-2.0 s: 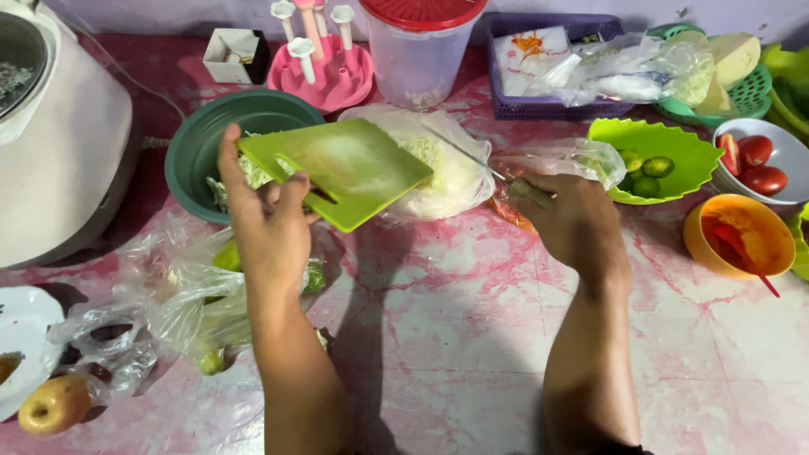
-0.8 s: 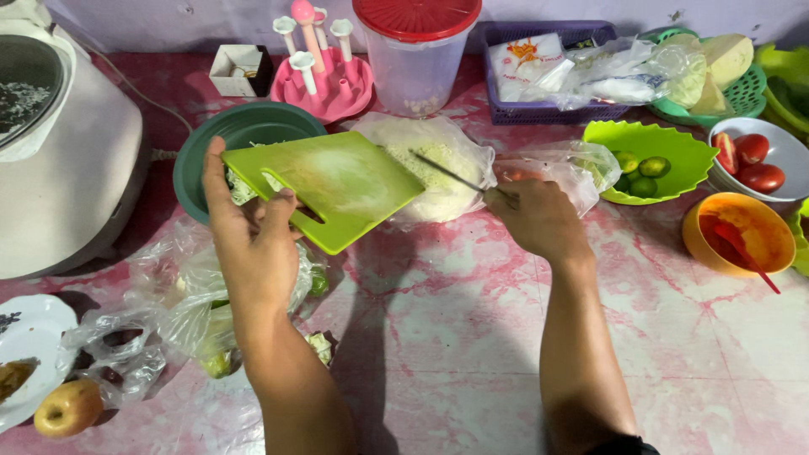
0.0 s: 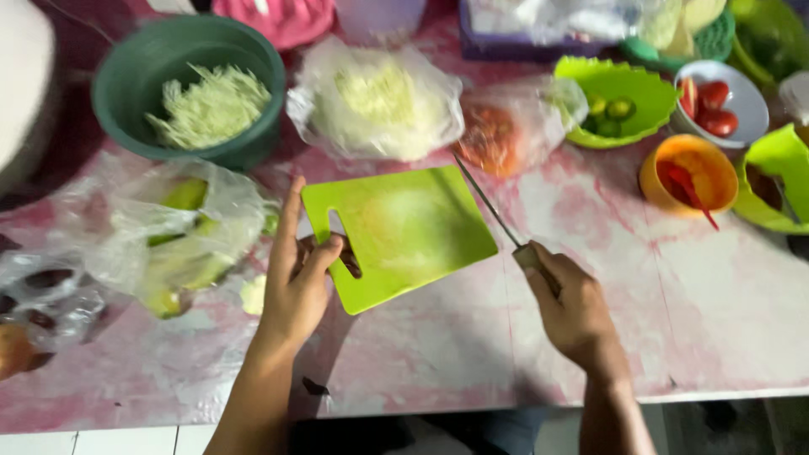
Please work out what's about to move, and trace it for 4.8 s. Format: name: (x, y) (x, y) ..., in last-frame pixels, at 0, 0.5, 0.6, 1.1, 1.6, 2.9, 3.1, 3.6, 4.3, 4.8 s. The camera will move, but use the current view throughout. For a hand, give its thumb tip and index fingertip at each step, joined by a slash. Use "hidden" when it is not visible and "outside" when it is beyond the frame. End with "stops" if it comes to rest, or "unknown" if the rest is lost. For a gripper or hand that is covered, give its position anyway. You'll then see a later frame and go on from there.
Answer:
green cutting board: (399, 235) (423, 294) (419, 293) (437, 304) stops
knife with wooden handle: (516, 244) (490, 313) (486, 314) (548, 368) stops
round pale cabbage core: (254, 294) (254, 294) (254, 294) (241, 320) (298, 290) (443, 247) (443, 252) (427, 259) stops
left hand: (336, 244)/(302, 182) (365, 303)/(345, 265) (361, 308)/(343, 273) (261, 330)/(224, 294) (313, 300)/(296, 267) (434, 264)/(436, 237) (436, 265)/(436, 248) (409, 253)/(409, 243) (412, 256)/(409, 248) (414, 259)/(414, 244)
right hand: (529, 270)/(527, 244) (500, 350)/(511, 319) (495, 349)/(506, 316) (352, 342)/(343, 298) (348, 308)/(329, 260) (463, 246)/(449, 238) (457, 249)/(444, 242) (436, 262)/(430, 253) (440, 259)/(431, 251) (428, 277)/(427, 250)

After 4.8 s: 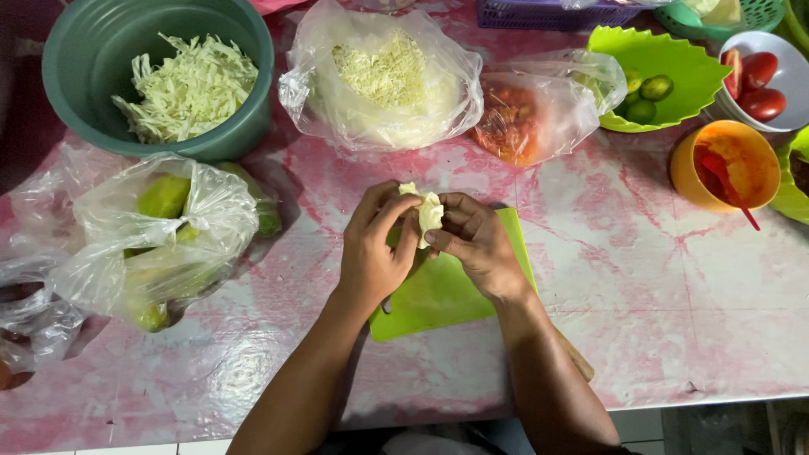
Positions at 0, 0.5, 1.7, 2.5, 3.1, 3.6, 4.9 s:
knife with wooden handle: (560, 339) (560, 339) (560, 339) (560, 339) (560, 339) (560, 339) (445, 93)
round pale cabbage core: (429, 216) (420, 211) (424, 216) (427, 221) (299, 234) hidden (320, 220)
small bunch of cabbage leaf pieces: (407, 190) (386, 210) (384, 208) (349, 181) (261, 144) (342, 180) (450, 230)
left hand: (413, 217)/(414, 200) (410, 204)/(394, 194) (408, 211)/(420, 195) (364, 184)/(364, 172) (268, 160)/(260, 140) (351, 188)/(345, 169) (392, 88)/(406, 87)
right hand: (429, 235)/(426, 203) (413, 229)/(416, 205) (449, 208)/(425, 220) (448, 211)/(431, 224) (326, 246)/(317, 214) (409, 279)/(412, 236) (458, 102)/(442, 100)

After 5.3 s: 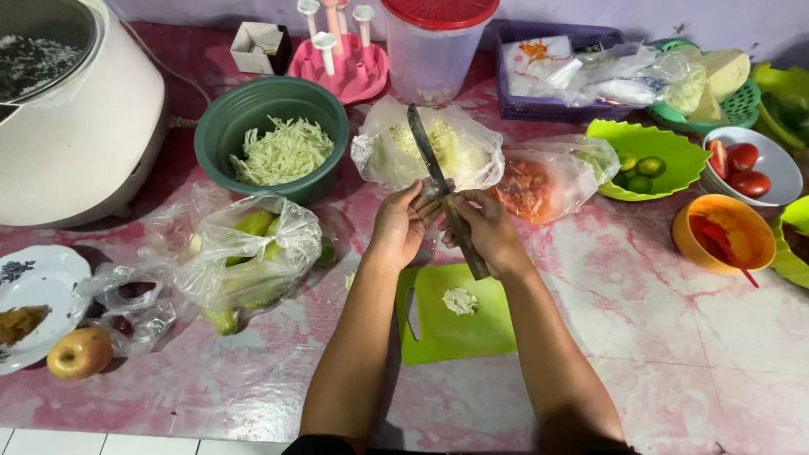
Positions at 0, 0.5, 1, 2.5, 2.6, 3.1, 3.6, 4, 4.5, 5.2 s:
knife with wooden handle: (445, 192) (473, 211) (522, 223) (496, 346) (491, 356) (468, 352) (461, 351) (458, 354) (473, 352) (480, 363)
small bunch of cabbage leaf pieces: (460, 301) (460, 301) (460, 301) (446, 307) (446, 309) (442, 311) (446, 307) (450, 308) (444, 310) (443, 322)
left hand: (415, 182)/(429, 186) (407, 173)/(417, 181) (398, 172)/(401, 188) (445, 321)/(439, 301) (443, 322)/(439, 305) (441, 323)/(437, 312) (437, 320)/(440, 311) (439, 320)/(440, 312) (418, 322)/(434, 315) (424, 320)/(432, 307)
right hand: (459, 200)/(449, 203) (489, 213)/(478, 220) (528, 231)/(525, 239) (498, 376)/(498, 362) (493, 383)/(497, 371) (469, 380)/(480, 360) (461, 381)/(473, 347) (454, 383)/(471, 353) (476, 380)/(486, 350) (484, 393)/(493, 361)

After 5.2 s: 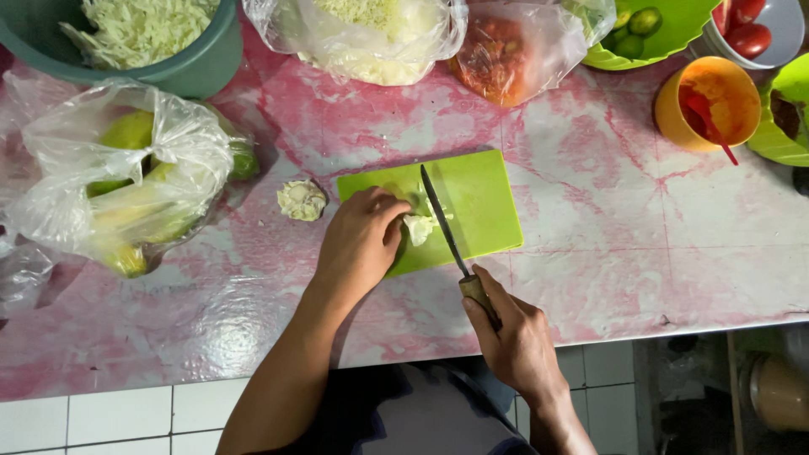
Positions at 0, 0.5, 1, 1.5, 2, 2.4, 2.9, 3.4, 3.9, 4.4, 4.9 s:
knife with wooden handle: (466, 274) (441, 273) (432, 265) (470, 275) (465, 284) (487, 279) (478, 288) (480, 288) (494, 294) (506, 277) (495, 275)
small bunch of cabbage leaf pieces: (420, 225) (422, 221) (426, 215) (429, 218) (436, 217) (430, 218) (428, 210) (428, 209) (425, 210) (439, 211) (445, 214)
left hand: (396, 224)/(405, 208) (403, 229)/(404, 218) (403, 228)/(403, 219) (405, 232)/(405, 218) (398, 230)/(396, 217) (411, 227)/(407, 218) (406, 225)/(412, 205) (404, 232)/(420, 208) (403, 234)/(408, 203) (442, 222)/(431, 210) (439, 224)/(442, 215)
right hand: (469, 303)/(479, 266) (445, 300)/(454, 263) (432, 291)/(446, 259) (473, 305)/(481, 265) (476, 313)/(476, 272) (487, 318)/(499, 268) (484, 322)/(490, 278) (488, 317)/(486, 276) (502, 327)/(502, 283) (508, 310)/(517, 269) (500, 308)/(508, 268)

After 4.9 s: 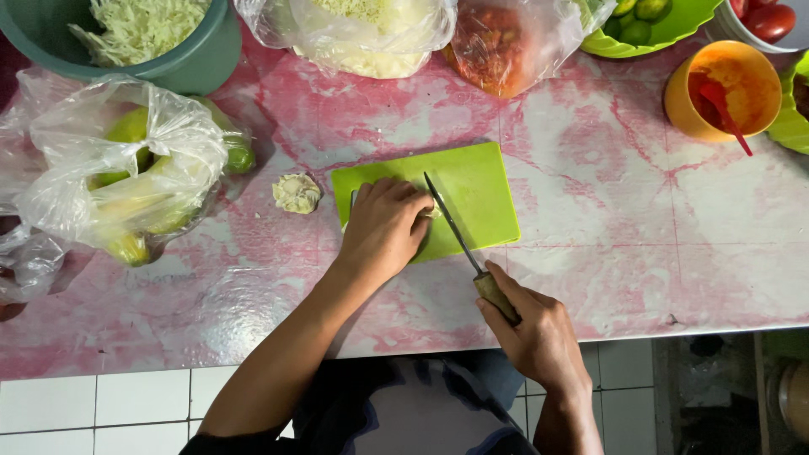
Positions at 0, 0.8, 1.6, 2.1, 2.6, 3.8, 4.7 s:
knife with wooden handle: (480, 272) (468, 275) (453, 257) (449, 241) (453, 229) (446, 248) (441, 242)
small bunch of cabbage leaf pieces: (431, 209) (411, 219) (418, 215) (423, 212) hidden (429, 209) hidden
left hand: (425, 219)/(428, 210) (389, 235)/(395, 228) (423, 213)/(416, 210) (422, 219)/(427, 209) (421, 221)/(428, 213) (423, 215)/(425, 211) (425, 215)/(423, 211)
right hand: (484, 305)/(494, 265) (474, 310)/(479, 265) (453, 285)/(461, 240) (449, 273)/(449, 228) (453, 266)/(451, 220) (447, 287)/(448, 243) (441, 283)/(447, 235)

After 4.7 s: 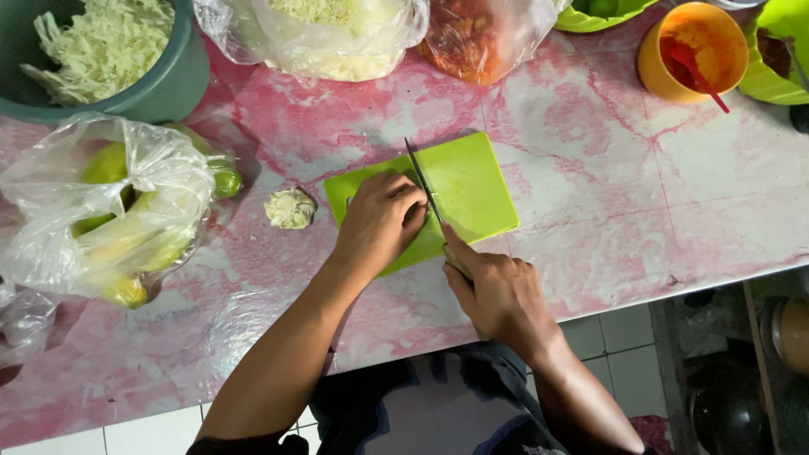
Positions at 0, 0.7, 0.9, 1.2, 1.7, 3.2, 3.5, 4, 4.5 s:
green cutting board: (421, 203) (421, 203) (421, 203) (422, 201) (422, 191) (406, 196) stops
knife with wooden handle: (444, 234) (441, 234) (445, 243) (442, 240) (443, 246) (428, 248) (431, 253) (425, 239) (428, 246)
left hand: (423, 209)/(420, 205) (420, 210)/(422, 203) (418, 211)/(421, 203) (417, 207)/(420, 200) (418, 199)/(420, 190) (405, 204)/(405, 196) stops
right hand: (450, 275)/(449, 226) (444, 274)/(443, 225) (450, 284)/(450, 236) (443, 276)/(446, 228) (443, 281)/(447, 232) (427, 282)/(429, 236) (432, 288)/(432, 238) (425, 277)/(429, 229) (430, 283)/(431, 235)

